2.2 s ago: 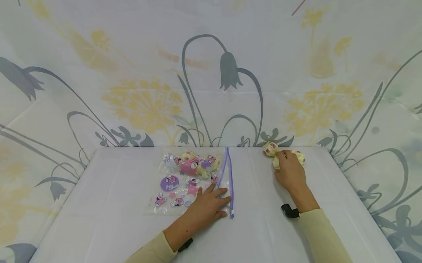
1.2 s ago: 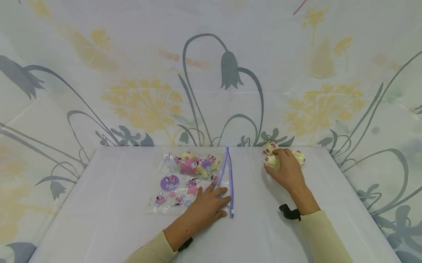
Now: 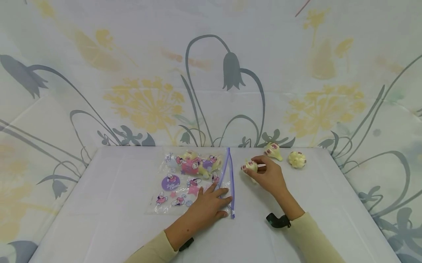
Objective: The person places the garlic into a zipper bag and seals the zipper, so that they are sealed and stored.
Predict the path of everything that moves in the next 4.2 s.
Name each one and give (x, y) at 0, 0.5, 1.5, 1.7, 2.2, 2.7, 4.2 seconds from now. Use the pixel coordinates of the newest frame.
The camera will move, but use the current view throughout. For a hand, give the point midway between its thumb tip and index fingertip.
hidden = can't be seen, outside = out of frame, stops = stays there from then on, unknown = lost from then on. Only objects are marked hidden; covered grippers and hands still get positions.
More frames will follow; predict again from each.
garlic bulb with purple marks: (250, 169) (237, 171) (229, 169) (227, 168) (221, 165) (215, 163) hidden
right hand: (250, 165) (239, 168) (232, 165) (231, 165) (228, 162) (223, 164) (274, 147)

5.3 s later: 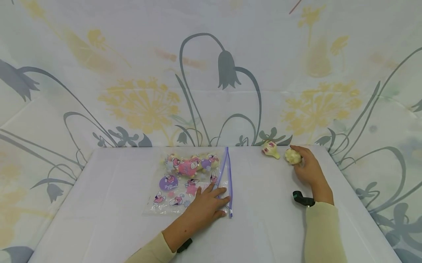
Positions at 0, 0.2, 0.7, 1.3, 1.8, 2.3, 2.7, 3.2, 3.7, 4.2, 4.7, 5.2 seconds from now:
garlic bulb with purple marks: (293, 156) (293, 157) (291, 158) (283, 156) (268, 156) (258, 160) (250, 164) (240, 169) (233, 172) (228, 169) (227, 167) (223, 164)
right hand: (295, 155) (295, 156) (292, 157) (283, 156) (268, 155) (258, 159) (249, 162) (240, 167) (233, 169) (230, 166) (228, 163) (226, 162)

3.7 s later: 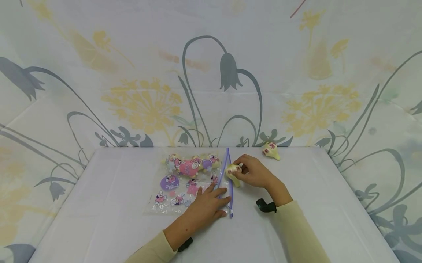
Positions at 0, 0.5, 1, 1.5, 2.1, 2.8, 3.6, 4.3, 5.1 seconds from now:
clear printed zipper bag with purple zip: (191, 181) (191, 181) (191, 181) (190, 183) (187, 185) stops
garlic bulb with purple marks: (233, 172) (229, 170) (227, 167) (224, 165) (219, 164) (215, 166) (211, 169) (207, 175) (208, 175)
right hand: (234, 170) (231, 167) (229, 164) (227, 162) (223, 162) (220, 163) (220, 171) (216, 178) (245, 152)

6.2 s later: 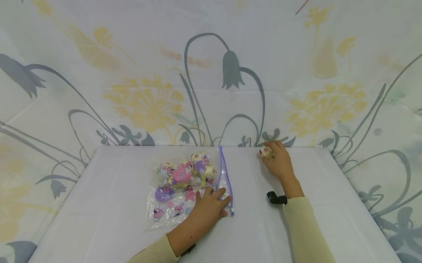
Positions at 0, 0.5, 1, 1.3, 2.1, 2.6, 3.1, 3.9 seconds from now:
garlic bulb with purple marks: (266, 152) (255, 153) (240, 162) (232, 164) (223, 166) (216, 168) stops
right hand: (266, 150) (256, 152) (241, 161) (233, 163) (225, 165) (222, 165) (220, 165) (219, 163)

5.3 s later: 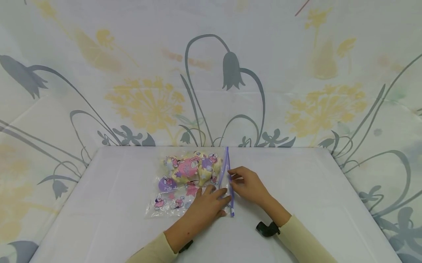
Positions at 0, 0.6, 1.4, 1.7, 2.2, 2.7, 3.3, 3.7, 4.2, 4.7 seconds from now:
left hand: (230, 204) (231, 205) (229, 224) (229, 228) unknown
right hand: (232, 177) (234, 187) (238, 199) (237, 205) (236, 211) (235, 210) (234, 209) (234, 207) (233, 203) (231, 202)

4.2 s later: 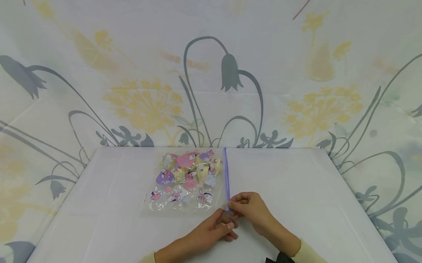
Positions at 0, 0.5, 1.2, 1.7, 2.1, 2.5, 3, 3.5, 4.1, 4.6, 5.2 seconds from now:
clear printed zipper bag with purple zip: (188, 180) (187, 179) (187, 180) (187, 180) (187, 180) (187, 180) (188, 180) (191, 180) (194, 179) (196, 178) (199, 178)
left hand: (235, 219) (240, 211) (231, 211) (233, 210) (232, 211) (231, 211) (231, 210) (231, 211) (233, 214) (233, 215) (238, 223)
right hand: (231, 203) (229, 201) (230, 205) (231, 206) (231, 201) (230, 189) (231, 177) (231, 167) (233, 157) (235, 150) (234, 148)

